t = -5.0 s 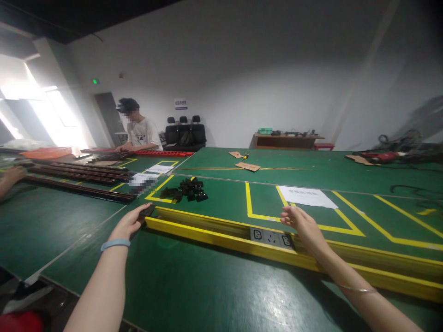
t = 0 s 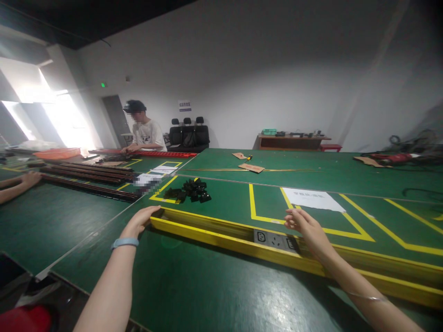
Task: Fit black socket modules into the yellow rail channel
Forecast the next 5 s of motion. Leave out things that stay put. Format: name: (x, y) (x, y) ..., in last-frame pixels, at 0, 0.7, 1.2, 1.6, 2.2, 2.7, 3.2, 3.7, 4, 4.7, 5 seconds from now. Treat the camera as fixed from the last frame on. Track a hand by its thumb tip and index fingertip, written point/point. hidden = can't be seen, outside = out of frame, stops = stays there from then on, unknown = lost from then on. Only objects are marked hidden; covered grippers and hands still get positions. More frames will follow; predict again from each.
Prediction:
black three-pin socket module: hidden (159, 213) (169, 215) (171, 216) (186, 218) (203, 222) (228, 229) (251, 235) stops
right hand: (291, 210)/(287, 212) (290, 210)/(286, 212) (291, 210)/(287, 212) (291, 210)/(286, 212) (291, 210)/(286, 213) (291, 210)/(287, 212) (292, 208)/(286, 212) (301, 207)/(293, 212) (290, 217)/(282, 216) (263, 252)/(255, 234) (263, 252)/(257, 236)

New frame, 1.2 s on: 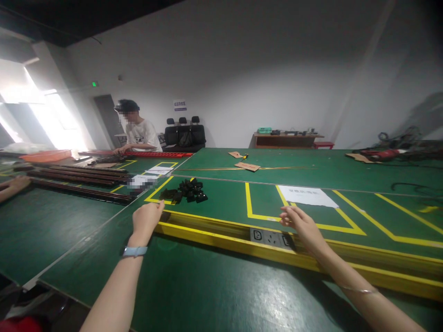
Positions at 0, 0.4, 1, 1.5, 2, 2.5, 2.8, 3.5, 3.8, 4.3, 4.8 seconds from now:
black three-pin socket module: (165, 217) (166, 217) (182, 219) (199, 223) (223, 228) (247, 234) stops
black socket module: hidden hidden hidden hidden hidden hidden hidden hidden (201, 196) (203, 204) (195, 205)
left hand: (164, 202)/(158, 212) (165, 202)/(159, 212) (183, 208)/(178, 214) (199, 215)/(194, 224) (221, 230)/(222, 235) (245, 239)/(246, 241) (239, 243)/(247, 239) (199, 201)/(199, 194) (203, 203)/(206, 195) (205, 205)/(202, 198) (199, 199)/(203, 199)
right hand: (286, 208)/(282, 210) (286, 207)/(281, 210) (286, 207)/(281, 210) (285, 207)/(282, 210) (286, 206)/(281, 209) (295, 205)/(288, 209) (284, 214)/(277, 214) (259, 250)/(250, 233) stops

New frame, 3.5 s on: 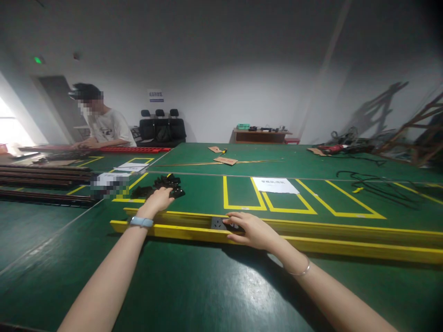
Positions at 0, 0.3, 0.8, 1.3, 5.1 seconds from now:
black socket module: hidden (178, 192) (179, 200) (169, 200) hidden

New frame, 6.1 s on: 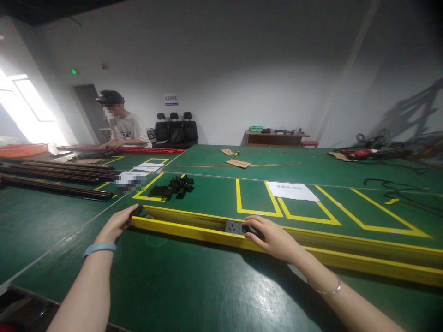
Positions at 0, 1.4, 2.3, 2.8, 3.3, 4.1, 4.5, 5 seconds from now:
black socket module: (136, 211) hidden (143, 212) (148, 213) (153, 214) (196, 221) (220, 224) (219, 224)

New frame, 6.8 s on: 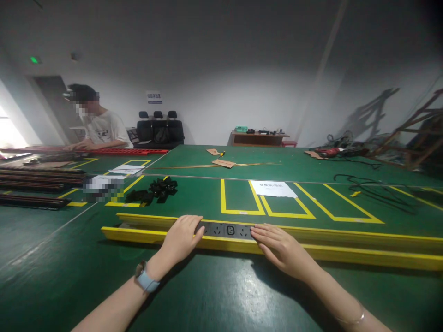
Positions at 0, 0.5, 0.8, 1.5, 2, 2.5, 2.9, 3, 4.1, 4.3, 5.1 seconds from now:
black IEC socket module: (255, 231) (257, 232) (256, 232) hidden hidden hidden hidden (302, 236) stops
right hand: (263, 247)/(249, 234) (266, 246)/(253, 237) (261, 246)/(249, 241) (262, 240)/(262, 242) (274, 234)/(279, 243) (284, 230)/(294, 243) (275, 237)/(276, 240) (261, 247)/(253, 236) (244, 261)/(232, 234) (243, 259)/(232, 234) (248, 255)/(238, 234)

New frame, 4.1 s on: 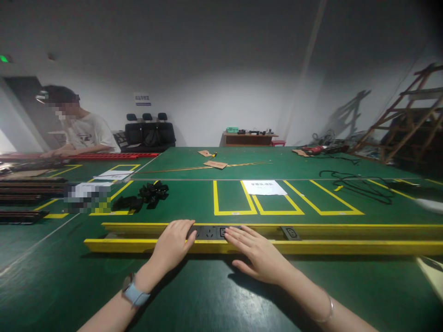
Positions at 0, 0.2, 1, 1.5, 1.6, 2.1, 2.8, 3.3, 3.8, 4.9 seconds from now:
black three-pin socket module: hidden hidden hidden hidden hidden (240, 232) (257, 231) (274, 233) hidden (310, 233)
right hand: (236, 263)/(224, 236) (236, 261)/(224, 236) (241, 257)/(230, 236) (242, 254)/(232, 236) (242, 254)/(231, 235) (241, 256)/(232, 238) (256, 240)/(256, 242) (270, 230)/(273, 242) (286, 223)/(295, 241) (251, 242)/(249, 241)

